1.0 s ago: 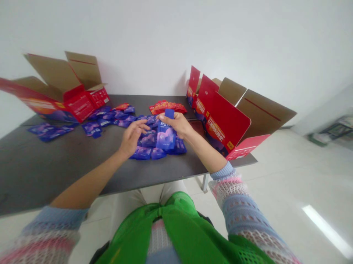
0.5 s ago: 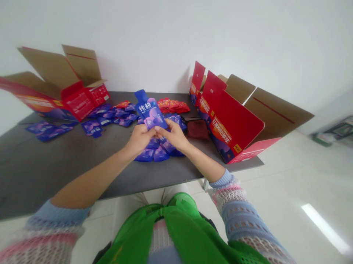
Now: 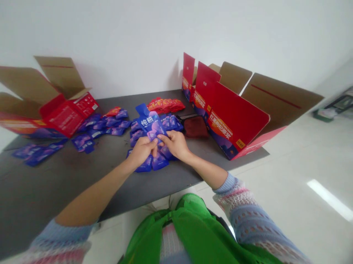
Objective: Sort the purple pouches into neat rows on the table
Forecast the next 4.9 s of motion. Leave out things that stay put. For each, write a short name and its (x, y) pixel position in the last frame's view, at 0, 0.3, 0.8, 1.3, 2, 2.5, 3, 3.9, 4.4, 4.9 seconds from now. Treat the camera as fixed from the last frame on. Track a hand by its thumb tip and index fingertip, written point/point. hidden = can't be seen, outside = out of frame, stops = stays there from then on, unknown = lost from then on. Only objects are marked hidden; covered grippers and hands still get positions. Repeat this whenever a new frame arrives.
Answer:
purple pouch: (151, 126) (156, 125) (159, 126) (156, 128) (155, 133) (157, 145) (159, 152) stops
purple pouch: (83, 144) (83, 144) (83, 144) (83, 144) (83, 144) (83, 144) (83, 144) hidden hidden (142, 122)
left hand: (160, 139)/(155, 153) (157, 137)/(154, 148) (159, 135)/(154, 144) (159, 124)/(153, 133) (151, 128)/(143, 139) (155, 140)/(146, 145) (135, 125)/(131, 135) unknown
right hand: (155, 134)/(161, 144) (154, 134)/(160, 142) (155, 133)/(165, 150) (155, 138)/(169, 152) (166, 131)/(171, 142) (168, 130)/(172, 139) (168, 131)/(172, 137) (169, 133)/(173, 139) (166, 131)/(171, 140) (151, 144)/(157, 134)

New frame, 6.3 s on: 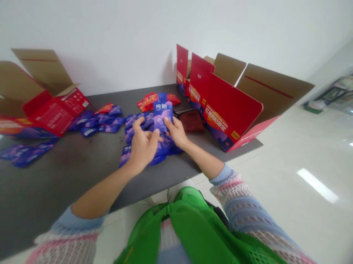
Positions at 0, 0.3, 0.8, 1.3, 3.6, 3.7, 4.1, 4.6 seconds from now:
purple pouch: (163, 117) (163, 135) (155, 145) (155, 145) (155, 145) (155, 145) (155, 145) hidden
purple pouch: (34, 153) (34, 153) (34, 153) (34, 153) hidden (38, 164) (144, 129) (156, 120)
left hand: (159, 129)/(152, 121) (144, 120)/(139, 131) (127, 122)/(122, 131) (89, 115)/(85, 119) unknown
right hand: (162, 114)/(164, 123) (157, 131)/(168, 136) (156, 140)/(159, 139) (165, 130)/(165, 134) (162, 129)/(160, 132) (159, 131)/(158, 134) (149, 138)/(148, 131) (152, 131)/(155, 130)

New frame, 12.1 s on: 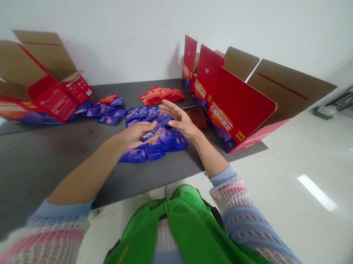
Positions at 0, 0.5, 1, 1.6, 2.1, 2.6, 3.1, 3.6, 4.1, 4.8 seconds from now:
purple pouch: (156, 127) (164, 124) (153, 111) (153, 118) (150, 124) (162, 134) (152, 125) (159, 120) (146, 110) (154, 120)
left hand: (163, 122)/(154, 134) (161, 136)/(156, 137) (155, 119)/(155, 121) (151, 122)/(149, 132) (147, 122)/(146, 132) (158, 126)/(151, 134) (146, 121)/(143, 132) (168, 133)/(161, 143) (156, 124)/(150, 135) (163, 138)/(152, 145)
right hand: (162, 122)/(162, 102) (162, 113)/(169, 100) (153, 131)/(154, 122) (151, 128)/(159, 133) (157, 120)/(164, 133) (157, 121)/(164, 130) (153, 127)/(162, 137) (157, 122)/(166, 132) (168, 111)/(170, 126) (158, 125)/(160, 124)

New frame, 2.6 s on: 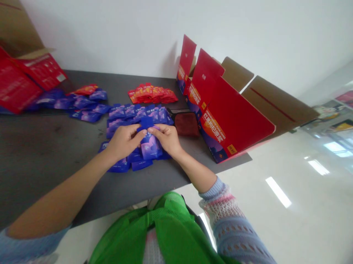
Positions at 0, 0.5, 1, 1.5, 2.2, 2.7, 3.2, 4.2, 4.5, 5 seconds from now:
purple pouch: (149, 141) (139, 130) (149, 125) (134, 112) (142, 124) (132, 135) (136, 136) stops
purple pouch: (86, 116) (86, 116) (86, 116) (86, 116) (86, 116) (86, 116) (86, 116) (69, 142) (67, 145) (57, 143)
left hand: (146, 132)/(137, 140) (131, 125)/(127, 137) (156, 141)/(148, 151) (144, 130)/(135, 142) (150, 146)/(137, 153) (132, 144)/(115, 150) (109, 125)/(102, 137) (56, 152)/(66, 149) (62, 153)/(45, 148) (59, 148)/(55, 152)
right hand: (145, 126)/(153, 136) (139, 133)/(149, 144) (145, 128)/(155, 139) (160, 117)/(160, 132) (146, 130)/(149, 128) (165, 117)/(164, 113) (159, 124)/(157, 125) (157, 130)/(154, 132) (157, 130)/(155, 132) (155, 128)/(153, 130)

